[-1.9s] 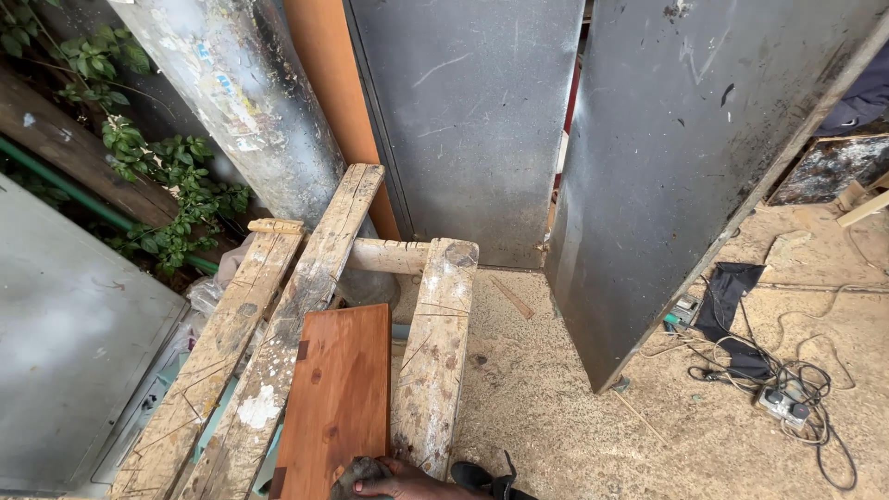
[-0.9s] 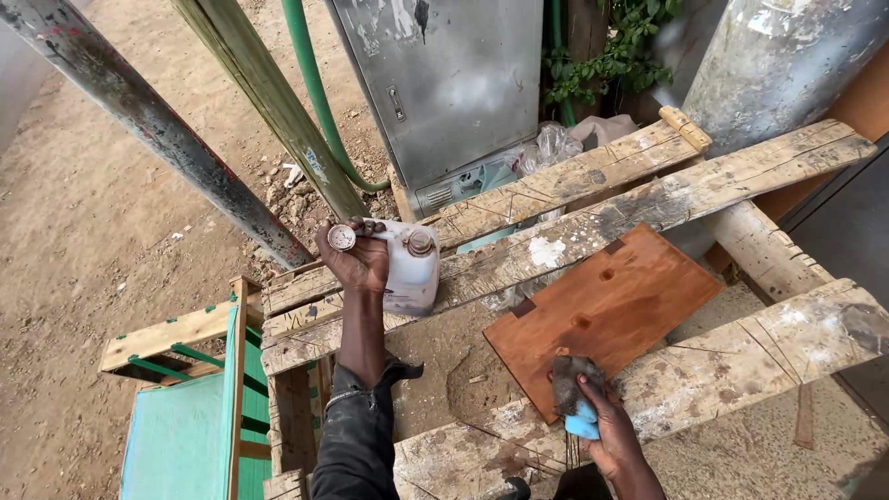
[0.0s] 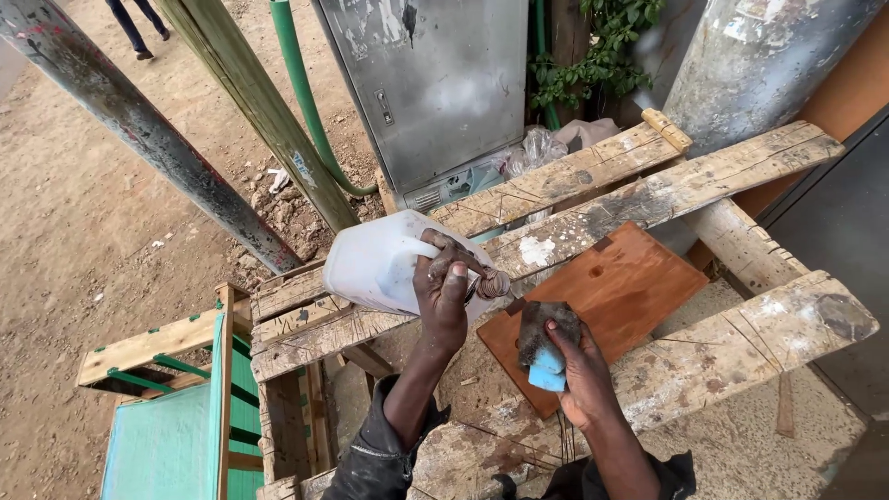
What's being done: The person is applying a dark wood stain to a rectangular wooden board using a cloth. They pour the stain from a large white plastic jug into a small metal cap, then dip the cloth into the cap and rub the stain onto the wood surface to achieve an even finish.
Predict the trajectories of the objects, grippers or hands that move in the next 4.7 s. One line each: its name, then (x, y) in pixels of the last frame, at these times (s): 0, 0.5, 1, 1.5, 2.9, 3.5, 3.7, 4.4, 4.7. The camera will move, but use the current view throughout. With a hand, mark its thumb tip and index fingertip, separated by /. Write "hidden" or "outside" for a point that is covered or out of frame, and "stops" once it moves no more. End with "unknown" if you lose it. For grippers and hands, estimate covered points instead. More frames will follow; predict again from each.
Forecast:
white plastic jug: (400, 264) (409, 270) (408, 284) (416, 275) (479, 253) (510, 291) (503, 354) (444, 404) (418, 365)
small round cap: (465, 282) (499, 291) (480, 287) (498, 287) (550, 263) (490, 261) (486, 303) (498, 389) (544, 416)
stained gray and blue cloth: (547, 342) (561, 338) (571, 356) (577, 363) (619, 353) (627, 313) (623, 317) (548, 393) (581, 424)
left hand: (459, 265)/(474, 264) (491, 274)/(502, 291) (470, 272)/(479, 292) (492, 272)/(496, 291) (551, 254)/(548, 270) (488, 221)/(512, 264) (497, 259)/(513, 302) (430, 355)/(461, 346) (412, 361)/(410, 341)
right hand: (552, 328)/(557, 311) (561, 322)/(577, 302) (570, 333)/(579, 323) (579, 348)/(586, 333) (612, 338)/(617, 322) (596, 285)/(584, 280) (591, 300)/(578, 283) (503, 419)/(496, 362) (543, 439)/(529, 390)

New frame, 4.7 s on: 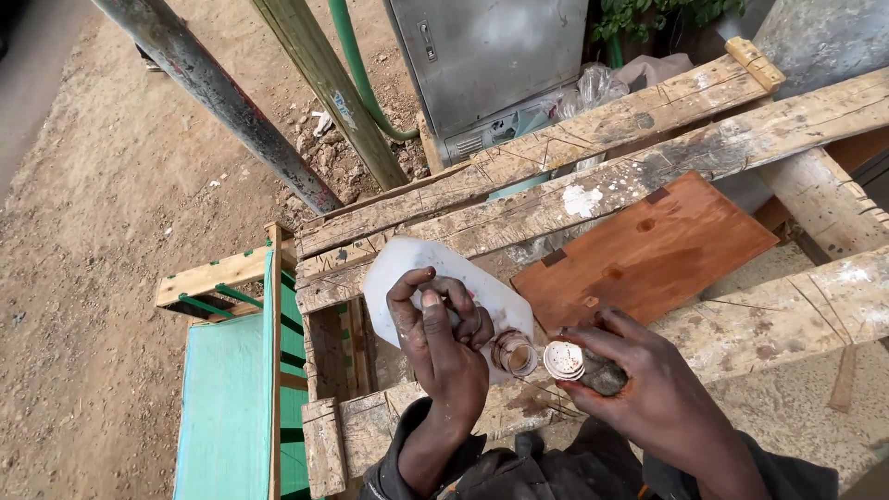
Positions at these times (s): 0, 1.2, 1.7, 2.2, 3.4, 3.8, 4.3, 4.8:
white plastic jug: (442, 303) (397, 231) (391, 217) (400, 205) (443, 216) (417, 215) (420, 220) (419, 200)
small round cap: (564, 361) (519, 312) (518, 301) (526, 292) (540, 271) (618, 265) (606, 270) (606, 282)
stained gray and blue cloth: (601, 372) (544, 321) (543, 310) (549, 301) (573, 293) (640, 293) (632, 303) (632, 314)
left hand: (433, 296)/(432, 277) (482, 260)/(489, 259) (488, 250)/(497, 253) (494, 239)/(505, 242) (433, 165)/(435, 156) (368, 160)/(357, 147) (376, 172)/(365, 159) (385, 150)/(376, 123)
right hand: (561, 382)/(551, 335) (507, 334)/(516, 292) (509, 316)/(511, 290) (513, 306)/(511, 281) (541, 285)/(535, 253) (610, 279)/(612, 253) (598, 288)/(605, 263) (596, 298)/(605, 269)

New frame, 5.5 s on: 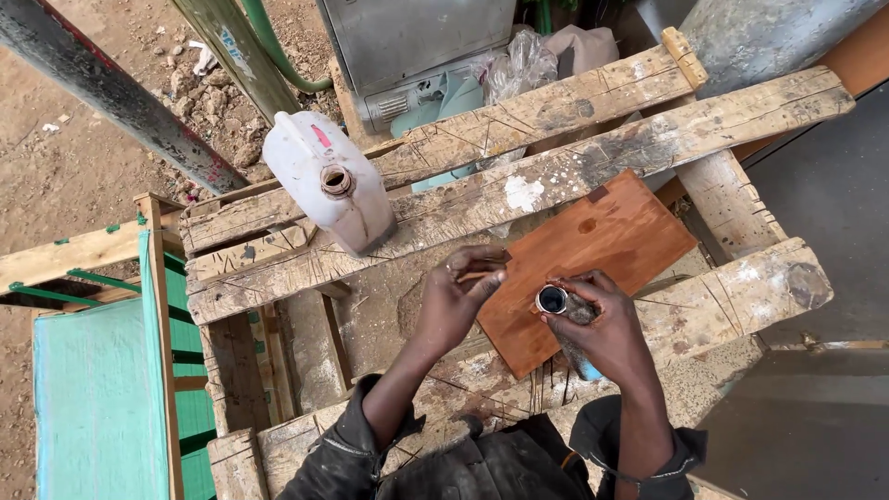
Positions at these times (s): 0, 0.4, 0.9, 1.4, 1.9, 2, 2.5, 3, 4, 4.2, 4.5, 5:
small round cap: (551, 299) (559, 305) (556, 283) (578, 257) (561, 240) (546, 248) (503, 259) (492, 275) (522, 267) (522, 272) (521, 272) (507, 279)
stained gray and blue cloth: (579, 333) (590, 322) (635, 299) (637, 289) (662, 259) (657, 250) (540, 298) (599, 250) (537, 292) (628, 233) (592, 232) (666, 182)
left hand: (494, 270)/(492, 247) (547, 312)/(549, 289) (553, 292)/(548, 270) (582, 262)/(567, 241) (559, 248)/(553, 238) (544, 256)/(539, 247) (501, 269)/(496, 255) (490, 286)/(486, 271) (518, 277)/(516, 264) (518, 280)/(515, 266) (517, 281)/(515, 266) (506, 288)/(503, 273)
right hand: (542, 320)/(550, 286) (555, 322)/(553, 289) (604, 300)/(603, 252) (616, 270)/(621, 256) (649, 257)/(683, 220) (643, 261)/(669, 228) (553, 324)/(540, 292) (613, 267)/(601, 237) (562, 305)/(547, 275) (634, 247)/(629, 214) (602, 251)/(595, 222) (659, 192)/(659, 172)

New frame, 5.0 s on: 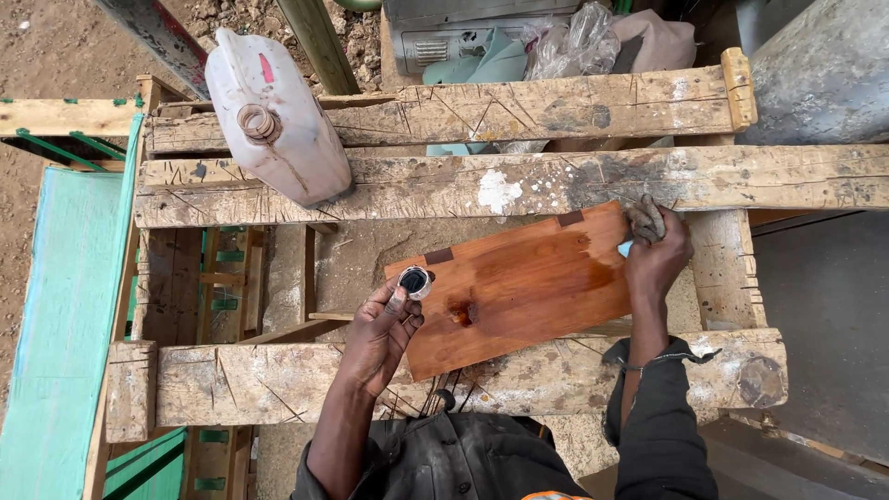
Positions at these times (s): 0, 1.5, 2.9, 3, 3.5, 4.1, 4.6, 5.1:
small round cap: (413, 281) (456, 279) (457, 288) (457, 285) (462, 289) (465, 288) (460, 291) (473, 296)
stained gray and blue cloth: (642, 225) (537, 275) (657, 284) (594, 288) (653, 246) (612, 203) (601, 273) (528, 322)
left hand: (404, 290)/(414, 273) (444, 288)/(454, 271) (446, 294)/(457, 276) (448, 293)/(459, 275) (452, 298)/(463, 277) (456, 299)/(465, 279) (453, 302)/(462, 282) (464, 307)/(475, 287)
right hand: (632, 233)/(638, 211) (555, 288)/(544, 258) (655, 297)/(654, 273) (602, 310)/(600, 285) (655, 256)/(658, 232) (615, 214)/(614, 192) (620, 287)/(606, 259) (542, 340)/(538, 310)

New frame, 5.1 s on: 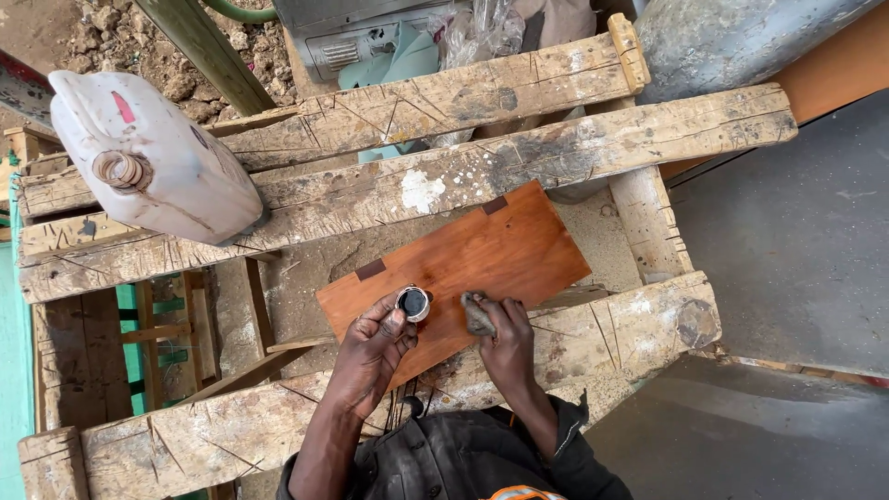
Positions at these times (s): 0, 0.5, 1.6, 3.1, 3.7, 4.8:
small round cap: (413, 303) (403, 311) (403, 315) (375, 319) (321, 334) (348, 301)
stained gray and blue cloth: (478, 314) (573, 251) (552, 201) (455, 319) (334, 389) (416, 372)
left hand: (404, 316)/(413, 292) (393, 324)/(402, 301) (397, 329)/(406, 304) (362, 329)/(378, 304) (309, 346)/(327, 318) (350, 310)/(351, 277)
right hand: (495, 329)/(485, 301) (571, 259)/(577, 240) (556, 216)/(550, 189) (468, 331)/(457, 304) (340, 384)/(328, 356) (400, 374)/(419, 349)

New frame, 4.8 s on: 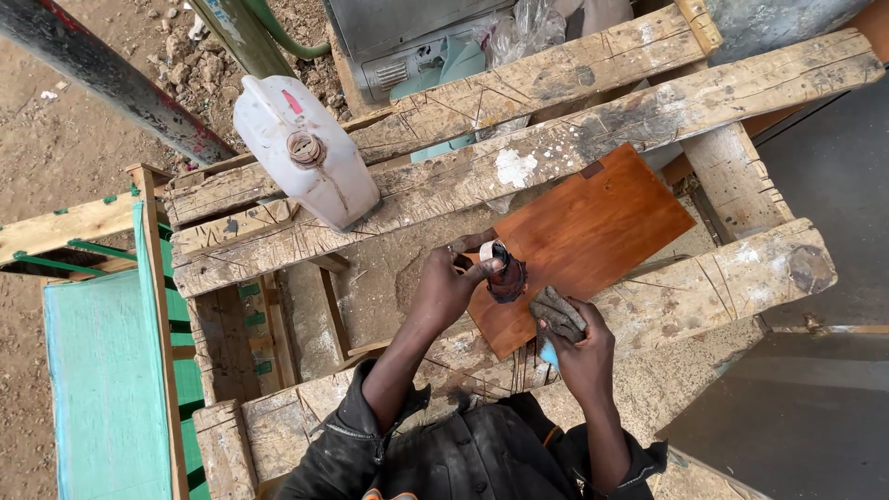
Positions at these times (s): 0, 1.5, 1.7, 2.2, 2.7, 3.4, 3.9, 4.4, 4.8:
small round cap: (493, 256) (438, 275) (443, 276) (437, 284) (443, 287) (438, 282) (457, 291) (459, 294) (463, 295)
stained gray and blue cloth: (557, 321) (517, 244) (542, 212) (565, 191) (549, 209) (487, 264) (531, 272) (601, 275) (609, 293)
left hand: (499, 261)/(491, 235) (425, 283)/(433, 266) (430, 286)/(438, 269) (424, 294)/(433, 276) (429, 296)/(439, 276) (424, 292)/(435, 271) (446, 299)/(456, 283) (448, 299)/(458, 283) (454, 302)/(465, 286)
right hand: (541, 324)/(556, 299) (531, 257)/(518, 226) (543, 232)/(545, 202) (562, 210)/(566, 181) (545, 223)/(549, 196) (508, 282)/(498, 252) (543, 302)/(540, 272) (599, 300)/(601, 273) (609, 309)/(612, 283)

